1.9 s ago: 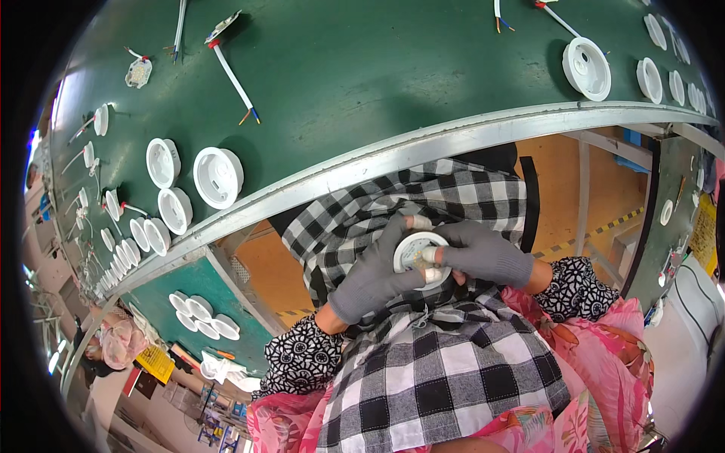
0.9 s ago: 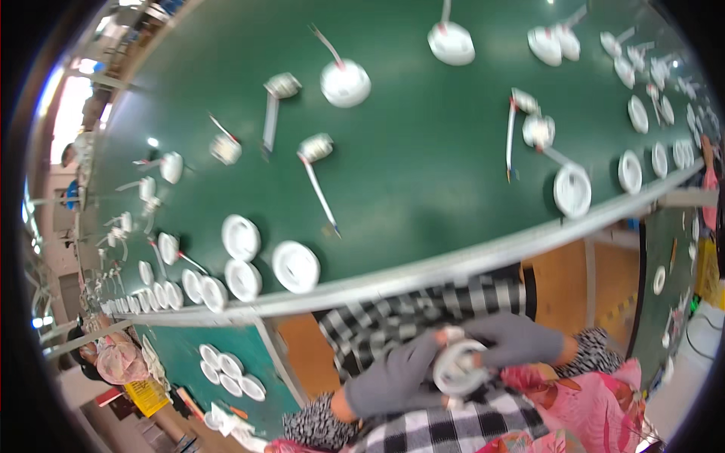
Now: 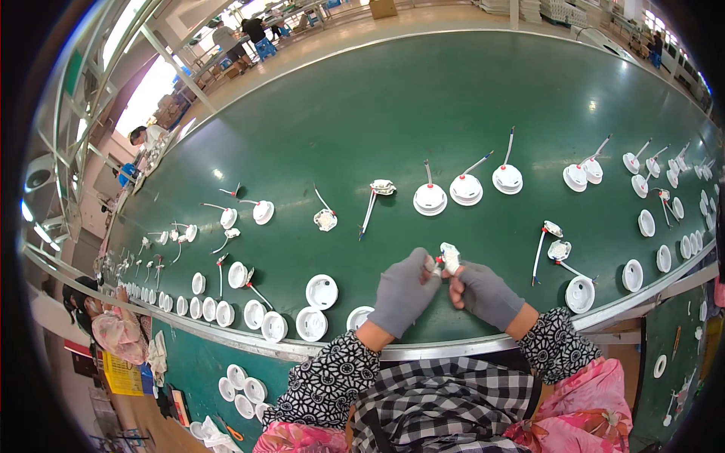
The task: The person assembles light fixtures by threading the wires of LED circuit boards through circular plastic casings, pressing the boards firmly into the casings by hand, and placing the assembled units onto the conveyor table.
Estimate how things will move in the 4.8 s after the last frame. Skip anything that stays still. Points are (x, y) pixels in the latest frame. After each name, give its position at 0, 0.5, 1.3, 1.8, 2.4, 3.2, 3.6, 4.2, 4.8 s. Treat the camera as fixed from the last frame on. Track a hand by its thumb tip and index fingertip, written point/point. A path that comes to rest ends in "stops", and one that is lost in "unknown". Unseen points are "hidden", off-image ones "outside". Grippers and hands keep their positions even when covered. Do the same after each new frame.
LED board with white wire: (450, 258) (481, 332) (511, 337) (552, 319) (561, 335) (568, 320) (567, 324) (570, 293) (550, 297)
white round plastic casing: (360, 319) (360, 319) (360, 319) (360, 319) (360, 319) (360, 319) (360, 319) (459, 320) (524, 352)
pair of wired LED boards: (383, 187) (383, 187) (396, 194) (579, 250) stops
left hand: (430, 269)/(418, 267) (458, 355)/(452, 368) (381, 221)/(369, 218) (540, 274)/(528, 275) (515, 373)/(513, 369) (463, 365)/(463, 362) (498, 380)/(494, 385) (448, 316)/(452, 305) (528, 379)/(514, 335)
right hand: (453, 270)/(445, 273) (491, 335)/(474, 346) (514, 341)/(508, 349) (550, 325)/(534, 331) (560, 344)/(550, 355) (572, 325)/(565, 337) (569, 334)/(564, 340) (563, 307)/(555, 306) (542, 309)/(538, 322)

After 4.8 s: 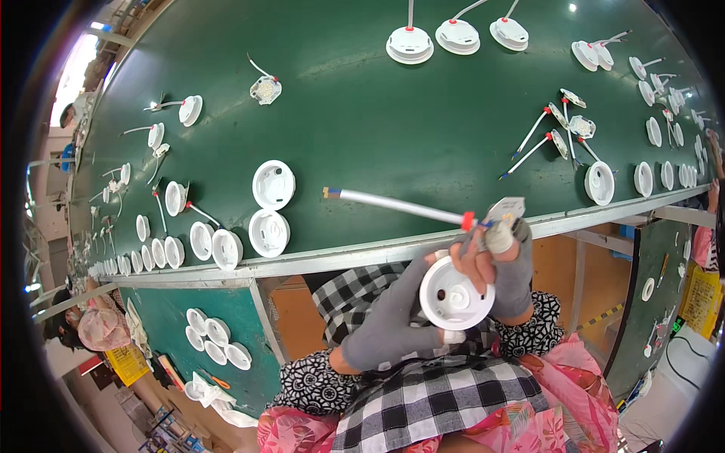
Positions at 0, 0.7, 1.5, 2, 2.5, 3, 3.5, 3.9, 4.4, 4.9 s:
LED board with white wire: (503, 220) (527, 284) (413, 299) (397, 299) (396, 296) (407, 296) (408, 288) (409, 295) (407, 320) (392, 314)
white round plastic casing: (457, 293) (379, 274) (399, 295) (390, 295) (381, 292) (393, 311) (407, 294) (401, 305) (411, 311) (394, 309)
left hand: (460, 339)/(446, 252) (402, 295)/(355, 248) (415, 315)/(372, 272) (414, 320)/(370, 270) (399, 309)/(356, 271) (401, 347)/(383, 275) (370, 304)/(383, 276) (374, 316)/(372, 303) (412, 361)/(408, 265) (402, 362)/(394, 270)
right hand: (490, 227)/(483, 247) (501, 311)/(503, 307) (433, 308)/(420, 287) (419, 312)/(401, 290) (410, 302)/(400, 303) (432, 296)/(420, 281) (436, 286)/(417, 270) (429, 303)/(431, 310) (437, 323)/(414, 307) (418, 327)/(415, 315)

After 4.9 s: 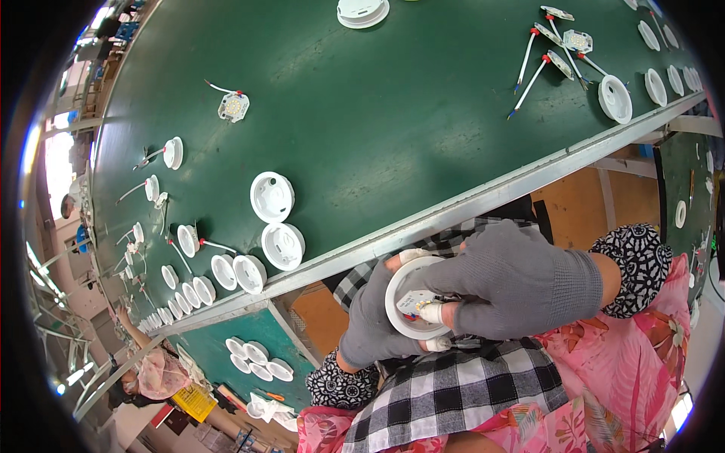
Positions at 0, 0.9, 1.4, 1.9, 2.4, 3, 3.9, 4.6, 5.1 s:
LED board with white wire: (419, 306) (400, 308) (442, 277) (459, 264) hidden hidden (427, 298) (417, 302) (419, 305)
white round plastic casing: (421, 298) (400, 296) (425, 274) (444, 276) (457, 327) (464, 338) (423, 297) (416, 299) (418, 303)
left hand: (445, 351)/(416, 252) (431, 343)/(383, 257) (431, 308)/(394, 242) (425, 312)/(422, 291) (436, 350)/(443, 339) (446, 355)/(449, 355) (409, 310)/(399, 272) (420, 320)/(394, 267) (428, 324)/(398, 271)
right hand: (450, 315)/(446, 300) (437, 325)/(417, 259) (428, 328)/(419, 230) (444, 314)/(431, 239) (457, 361)/(448, 301) (464, 361)/(454, 318) (424, 323)/(419, 262) (432, 292)/(432, 275) (430, 296)/(432, 280)

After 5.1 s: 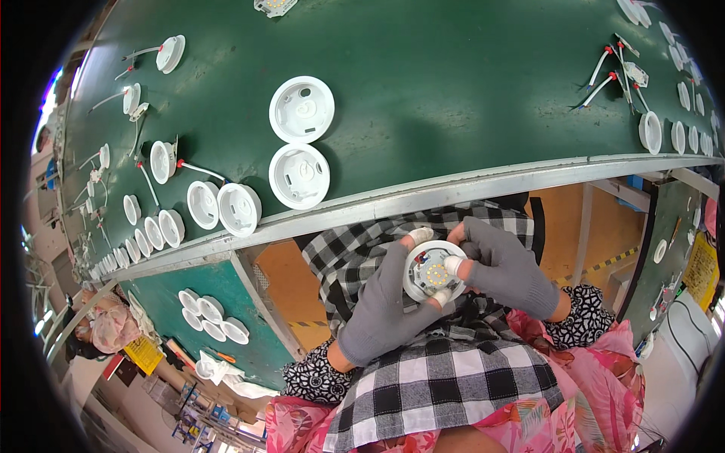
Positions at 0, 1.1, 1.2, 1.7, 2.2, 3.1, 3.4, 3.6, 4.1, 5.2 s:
LED board with white wire: (435, 274) (440, 284) (440, 285) (440, 296) (439, 302) (424, 290) (428, 292) stops
white round plastic casing: (435, 272) (440, 284) (440, 285) (440, 296) (439, 302) (425, 291) (427, 293) stops
left hand: (442, 297)/(418, 233) (430, 280)/(434, 248) (429, 284)/(436, 251) (430, 292)/(439, 258) (426, 298)/(433, 260) (430, 296)/(430, 260) (422, 295)/(424, 261) (416, 294)/(417, 263) (427, 294)/(434, 263) (417, 297)/(423, 271)
right hand: (453, 265)/(450, 249) (452, 276)/(458, 270) (453, 279)/(458, 272) (452, 289)/(448, 279) (445, 293)/(435, 280) (433, 283)/(426, 276) (438, 286)/(433, 279) (437, 290)/(432, 280) (442, 287)/(434, 278) (433, 291)/(428, 271)

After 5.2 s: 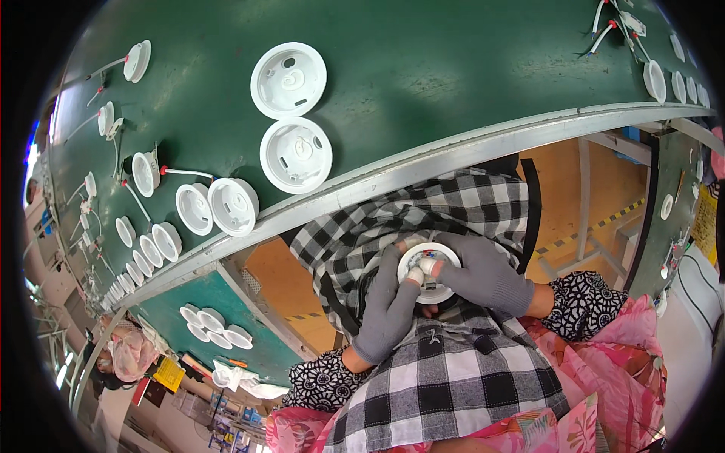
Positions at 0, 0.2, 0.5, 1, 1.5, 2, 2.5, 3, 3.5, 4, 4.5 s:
LED board with white wire: (429, 272) (429, 272) (427, 276) (424, 276) (422, 277) (420, 269) (421, 272) (427, 275) (414, 269) (398, 262) (420, 264)
white round plastic casing: (429, 273) (429, 274) (425, 280) (433, 287) (418, 281) (416, 275) (416, 280) (422, 281) (405, 282) (383, 281) (415, 293)
left hand: (415, 275)/(419, 246) (415, 274)/(417, 245) (415, 276)/(417, 240) (421, 279)/(422, 253) (407, 273)/(414, 246) (403, 276)/(409, 237) (407, 277)/(408, 235) (410, 272)/(412, 238) (399, 271)/(403, 234) (382, 270)/(374, 239) (412, 283)/(407, 224)
right hand: (432, 266)/(425, 245) (431, 266)/(426, 244) (437, 270)/(443, 254) (438, 274)/(445, 267) (435, 269)/(435, 252) (444, 258)/(433, 252) (452, 258)/(434, 242) (431, 270)/(440, 259) (428, 263)/(422, 246) (419, 288)/(419, 247) (429, 260)/(429, 232)

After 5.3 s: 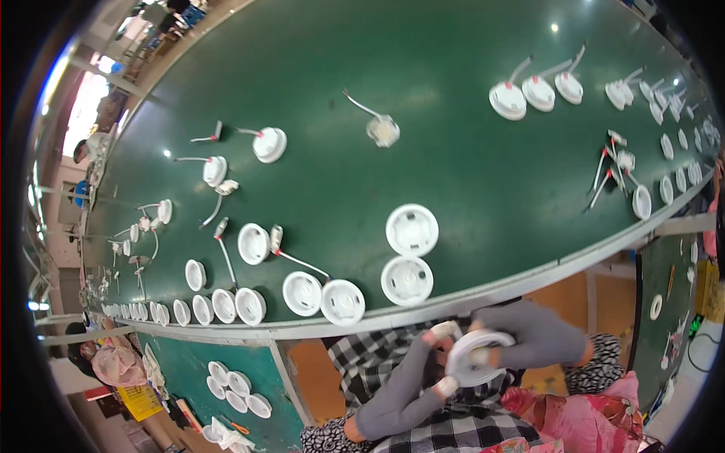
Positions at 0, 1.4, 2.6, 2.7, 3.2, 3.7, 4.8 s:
white round plastic casing: (479, 358) (480, 115) stops
LED board with white wire: (383, 130) hidden (499, 341) (462, 284) (464, 322) (477, 314) (532, 247)
white round plastic casing: (412, 230) (412, 230) (412, 230) (412, 230) (412, 230) (412, 230) (490, 270)
left hand: (444, 376)/(441, 325) (381, 323)/(386, 303) (440, 378)/(442, 371) (424, 370)/(440, 369) (437, 386)/(460, 385) (439, 345)/(437, 337) (471, 291)/(460, 264)
right hand: (484, 354)/(473, 330) (457, 300)/(439, 269) (482, 360)/(470, 327) (494, 318)/(473, 274) (465, 306)/(443, 318) (474, 310)/(467, 311) (540, 241)/(534, 242)

